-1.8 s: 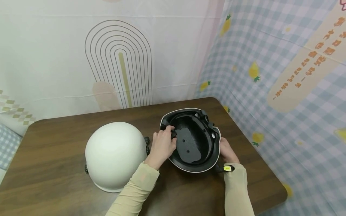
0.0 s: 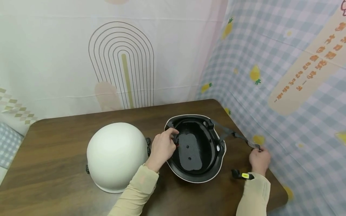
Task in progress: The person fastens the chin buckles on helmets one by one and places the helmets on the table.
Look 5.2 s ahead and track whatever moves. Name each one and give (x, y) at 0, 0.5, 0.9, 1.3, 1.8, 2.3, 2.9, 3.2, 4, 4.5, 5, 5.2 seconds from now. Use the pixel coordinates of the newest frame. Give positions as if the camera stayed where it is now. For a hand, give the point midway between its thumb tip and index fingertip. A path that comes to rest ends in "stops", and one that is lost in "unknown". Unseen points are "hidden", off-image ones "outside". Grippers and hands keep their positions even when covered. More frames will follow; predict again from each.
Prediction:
left hand: (175, 136) (179, 138) (180, 137) (180, 131) (179, 131) (179, 128) (177, 126) (178, 127) (181, 129) (182, 131) (187, 137) (187, 135)
right hand: (260, 148) (266, 143) (277, 132) (261, 125) (217, 126) (196, 133) (189, 135) (189, 136) (187, 139) stops

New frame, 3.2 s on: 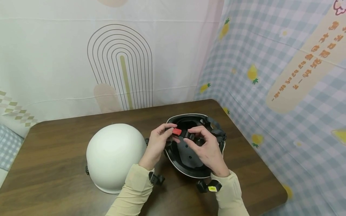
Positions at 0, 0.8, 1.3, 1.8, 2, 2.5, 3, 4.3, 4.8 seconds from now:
left hand: (177, 127) (180, 129) (181, 131) (186, 137) (186, 134) (179, 127) (172, 129) (168, 130) (166, 132)
right hand: (188, 135) (186, 139) (185, 138) (184, 140) (184, 138) (190, 133) (188, 134) (169, 148) (171, 149)

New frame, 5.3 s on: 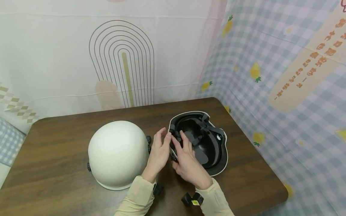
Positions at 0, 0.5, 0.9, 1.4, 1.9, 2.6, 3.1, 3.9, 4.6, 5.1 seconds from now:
white helmet with chin strap: (198, 143) (198, 144) (196, 143) (195, 143) (191, 142) (187, 141) (187, 140) stops
right hand: (173, 149) (173, 148) (173, 142) (175, 141) (175, 140) (181, 134) (183, 131) (185, 132) (188, 131) (190, 128)

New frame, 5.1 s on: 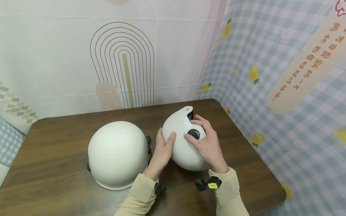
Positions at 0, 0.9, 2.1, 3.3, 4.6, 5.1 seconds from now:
white helmet with chin strap: (187, 139) (188, 139) (189, 137) (191, 135) stops
left hand: (168, 129) (170, 129) (174, 129) (177, 129) stops
right hand: (189, 128) (193, 126) (199, 121) (201, 117) (205, 116) (208, 117)

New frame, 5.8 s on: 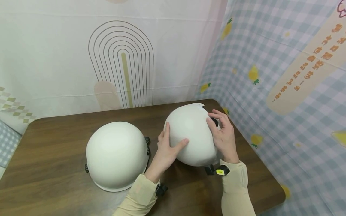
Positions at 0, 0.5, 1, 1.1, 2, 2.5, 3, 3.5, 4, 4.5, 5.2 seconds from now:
right hand: (209, 117) (210, 116) (212, 116) (212, 116) (208, 119) (208, 120) (209, 119) (210, 119) (206, 123) stops

